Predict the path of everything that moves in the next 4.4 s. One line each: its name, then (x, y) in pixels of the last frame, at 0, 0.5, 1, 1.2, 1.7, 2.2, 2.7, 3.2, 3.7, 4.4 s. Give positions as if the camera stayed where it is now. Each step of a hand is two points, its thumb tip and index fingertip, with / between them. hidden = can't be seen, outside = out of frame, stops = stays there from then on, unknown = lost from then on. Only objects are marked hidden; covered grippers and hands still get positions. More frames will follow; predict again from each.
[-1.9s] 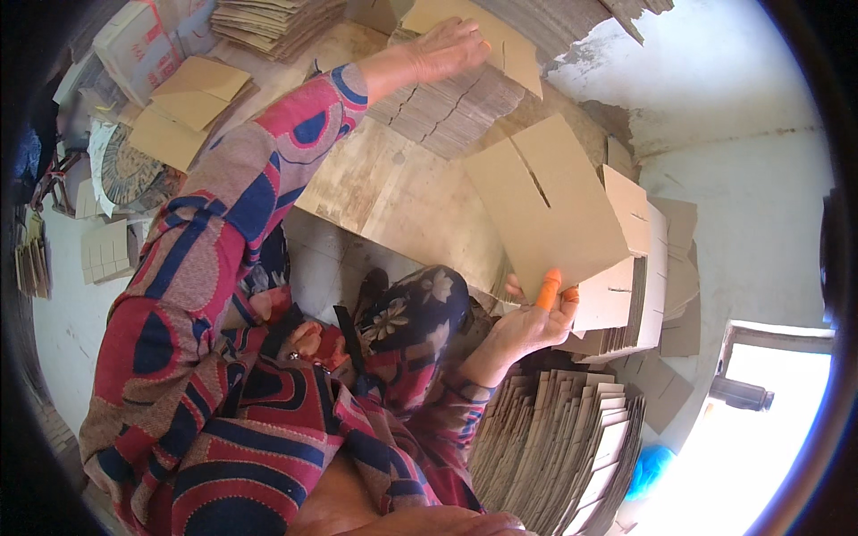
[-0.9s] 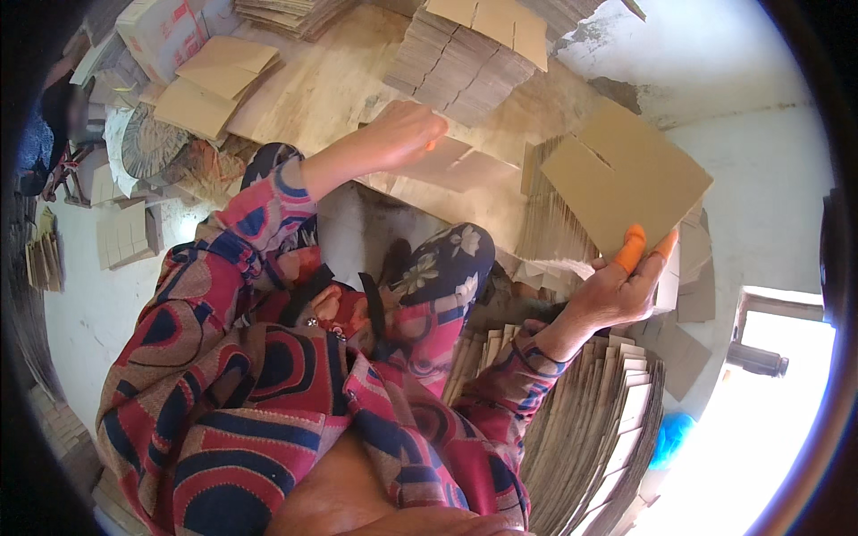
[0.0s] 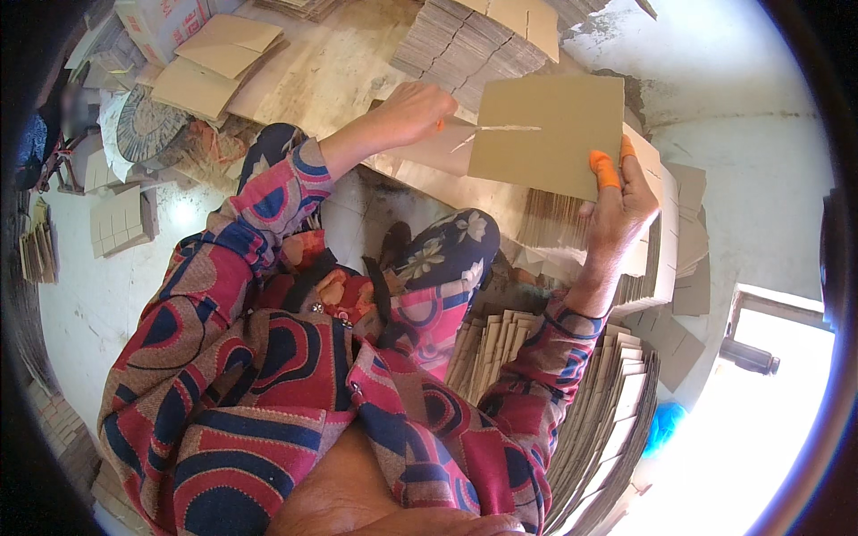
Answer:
long two-slot cardboard sheet: (432, 146) (431, 147) (423, 145) (425, 146) (426, 154) (441, 144) (437, 136) (404, 144) (395, 145) (398, 149)
short one-slot cardboard sheet: (548, 134) (539, 136) (495, 128) (486, 123) (459, 154) (470, 145) (476, 146) (462, 172) (458, 175) (461, 184)
short one-slot cardboard sheet: (646, 161) (646, 161) (646, 161) (646, 161) (646, 161) (646, 161) (650, 159) (533, 92) (492, 88) (484, 100)
left hand: (434, 121)/(435, 118) (437, 123)/(432, 118) (435, 122)/(434, 117) (438, 120)/(438, 116) (436, 124)/(435, 119) (433, 142)/(428, 120) (409, 138)/(401, 104) (400, 129)/(398, 117) stops
right hand: (600, 157)/(620, 137) (586, 152)/(603, 133) (524, 131)/(536, 115) (517, 127)/(529, 106) (467, 165)/(483, 138) (613, 162)/(643, 176) (644, 172)/(650, 178) (604, 125)/(625, 94) (567, 115)/(581, 82) (555, 119)/(571, 86)

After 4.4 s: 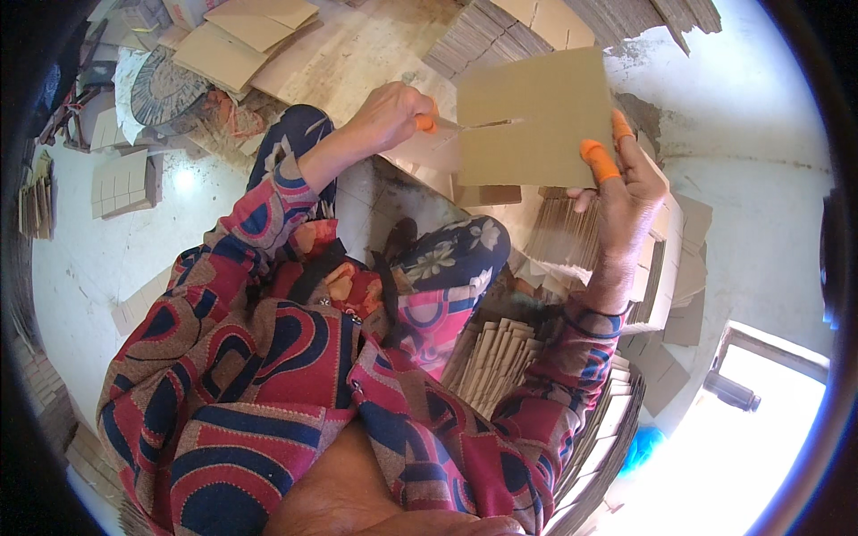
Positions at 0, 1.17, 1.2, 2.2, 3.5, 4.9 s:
long two-slot cardboard sheet: (429, 150) (440, 160) (438, 160) (234, 14) (241, 28) (241, 28)
short one-slot cardboard sheet: (487, 194) (475, 193) (473, 192) outside (263, 9) (263, 9)
short one-slot cardboard sheet: (534, 121) (465, 163) (463, 163) (189, 40) (219, 48) (219, 48)
long two-slot cardboard sheet: (544, 19) (544, 19) (544, 19) (544, 19) (544, 19) (618, 26)
short one-slot cardboard sheet: hidden (653, 191) (653, 191) (653, 191) (670, 182) (659, 181)
left hand: (431, 125)/(427, 121) (446, 133)/(481, 115) (446, 135)/(481, 119) (245, 43)/(249, 24) (391, 96)/(384, 84) (579, 11)/(580, 8)
right hand: (590, 147)/(609, 115) (475, 168)/(482, 162) (479, 168)/(483, 162) (454, 226)/(459, 201) (668, 213)/(671, 208) (626, 252)/(649, 252)

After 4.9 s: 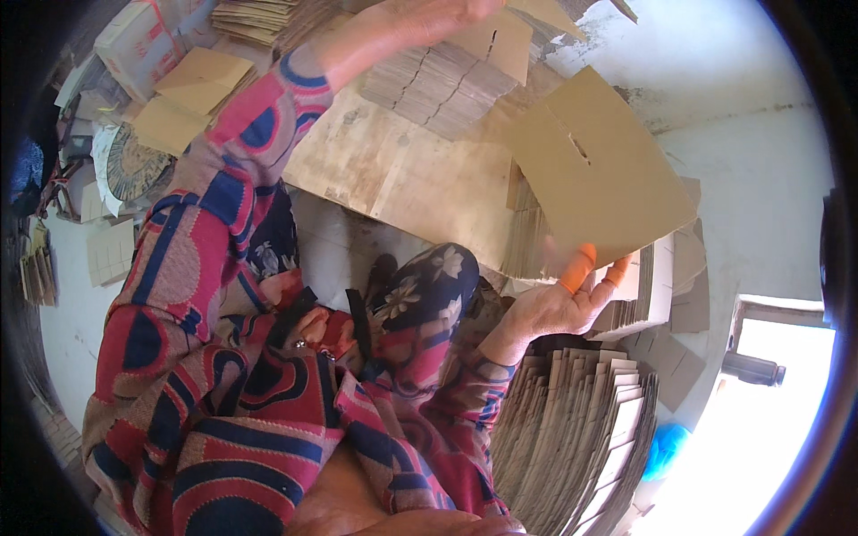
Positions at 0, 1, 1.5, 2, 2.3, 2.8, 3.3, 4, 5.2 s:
long two-slot cardboard sheet: (526, 8) (393, 169) (391, 172) (386, 171) (386, 173) (386, 177) (397, 176) (395, 176) (351, 186)
short one-slot cardboard sheet: (601, 172) (496, 150) (481, 149) (441, 151) (439, 147) (423, 169) (426, 177) (428, 183) (409, 213)
short one-slot cardboard sheet: hidden (623, 186) (623, 186) (623, 186) (623, 186) (623, 186) (623, 186) (651, 163) (376, 153)
left hand: (485, 7)/(486, 3) (400, 152)/(400, 144) (401, 154)/(399, 144) (402, 150)/(405, 142) (399, 149)/(406, 137) (412, 156)/(400, 144) (403, 157)/(399, 141) (380, 163)/(375, 130) (363, 154)/(359, 152)
right hand: (591, 258)/(621, 251) (557, 196)/(571, 172) (554, 185)/(573, 152) (482, 170)/(497, 142) (484, 160)/(497, 131) (444, 169)/(452, 150) (573, 173)/(616, 169) (644, 182)/(658, 178) (406, 183)/(423, 123)

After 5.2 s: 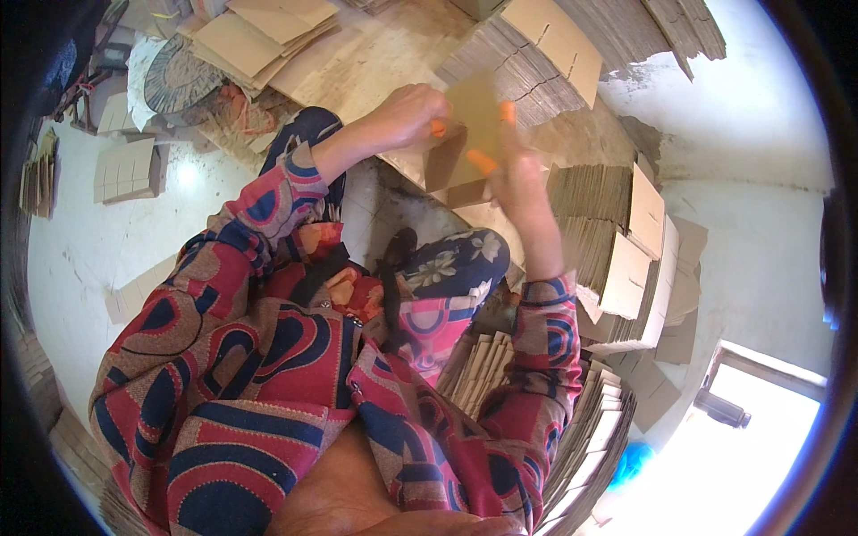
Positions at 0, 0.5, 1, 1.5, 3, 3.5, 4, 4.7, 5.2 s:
long two-slot cardboard sheet: (414, 153) (419, 160) (431, 157) (368, 70) (259, 24) stops
short one-slot cardboard sheet: (469, 192) (491, 165) (470, 194) hidden (283, 8) stops
short one-slot cardboard sheet: (469, 129) (452, 161) (445, 167) hidden (232, 41) stops
long two-slot cardboard sheet: (555, 43) (555, 43) (555, 43) (555, 43) (555, 43) (555, 43) (554, 45) (538, 63) (488, 138)
short one-slot cardboard sheet: (648, 212) (648, 212) (648, 212) (648, 212) (662, 212) (661, 171) (619, 168) (660, 216) (682, 231)
left hand: (435, 125)/(431, 122) (446, 141)/(474, 108) (439, 142)/(470, 132) (385, 100)/(403, 75) (365, 147)/(365, 133) (520, 74)/(534, 40) (530, 49)/(534, 47) (523, 86)/(532, 80) (475, 128)/(482, 123)
right hand: (475, 164)/(503, 114) (505, 141)/(541, 144) (477, 169)/(483, 161) (491, 181)/(517, 161) (660, 240)/(662, 239) (668, 228)/(678, 225) (595, 230)/(607, 227) (623, 273)/(647, 279) (651, 296)/(677, 295)

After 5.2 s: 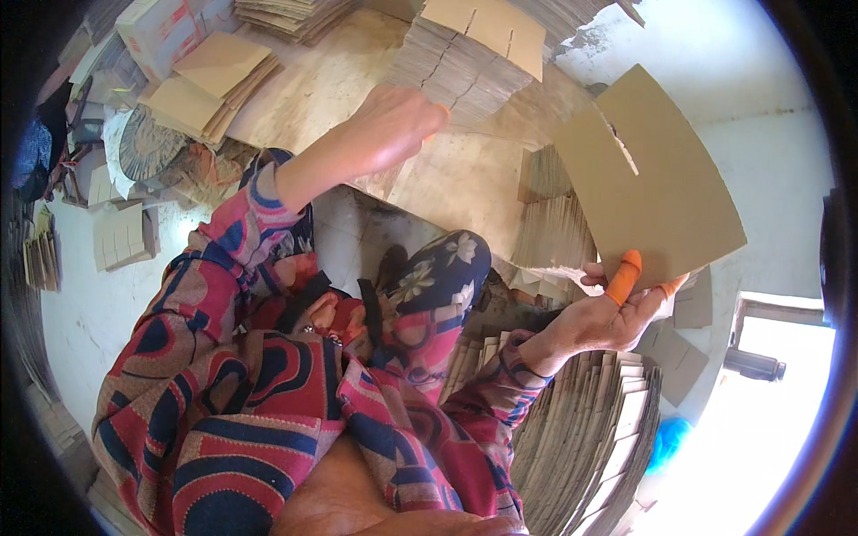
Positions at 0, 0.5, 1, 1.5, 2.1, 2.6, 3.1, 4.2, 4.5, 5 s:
long two-slot cardboard sheet: (426, 139) (426, 161) (423, 156) (420, 156) (413, 161) (415, 161) (419, 159) (414, 156) (399, 153) (396, 156)
short one-slot cardboard sheet: (646, 180) (534, 154) (527, 144) (525, 141) (479, 137) (478, 134) (451, 159) (459, 161) (447, 164) (446, 186)
short one-slot cardboard sheet: hidden (623, 172) (623, 172) (623, 172) (623, 172) (623, 172) (623, 172) (650, 164) (548, 102) (455, 102)
left hand: (411, 134)/(417, 126) (421, 149)/(422, 143) (425, 142)/(422, 136) (427, 139)/(428, 131) (428, 141)/(428, 134) (431, 146)/(431, 133) (431, 140)/(431, 129) (393, 142)/(387, 113) (389, 142)/(384, 119) (393, 135)/(383, 130)
right hand: (637, 264)/(668, 256) (569, 203)/(591, 175) (567, 180)/(589, 153) (567, 167)/(589, 141) (513, 154)/(525, 124) (517, 148)/(525, 116) (455, 176)/(466, 146) (650, 190)/(651, 191) (623, 142)/(634, 121) (552, 124)/(564, 96)

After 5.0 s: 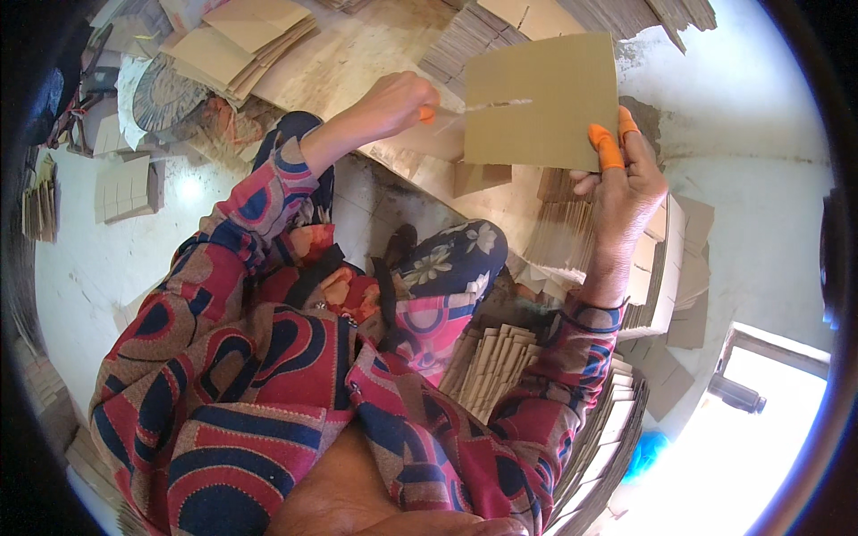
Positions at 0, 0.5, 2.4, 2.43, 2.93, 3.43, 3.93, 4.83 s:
long two-slot cardboard sheet: (433, 137) (428, 139) (438, 154) (434, 153) (352, 51) (235, 35) (243, 29) (243, 29)
short one-slot cardboard sheet: (483, 176) (482, 178) (468, 191) (466, 190) (401, 48) (263, 10) stops
short one-slot cardboard sheet: (542, 103) (515, 103) (451, 158) (446, 157) (279, 48) (208, 45) (221, 44) (221, 44)
short one-slot cardboard sheet: (646, 189) (646, 189) (646, 189) (646, 189) (646, 189) (646, 189) (646, 189) (617, 142)
left hand: (430, 115)/(420, 108) (432, 115)/(425, 109) (440, 136)/(478, 125) (441, 136)/(477, 125) (336, 91)/(343, 68) (277, 50)/(272, 51) (340, 118)/(325, 110) (507, 64)/(516, 35)
right hand: (599, 135)/(613, 110) (572, 125)/(575, 109) (476, 159)/(482, 158) (476, 159)/(481, 159) (493, 166)/(507, 142) (624, 190)/(668, 197) (619, 201)/(630, 215) (625, 200)/(653, 190)

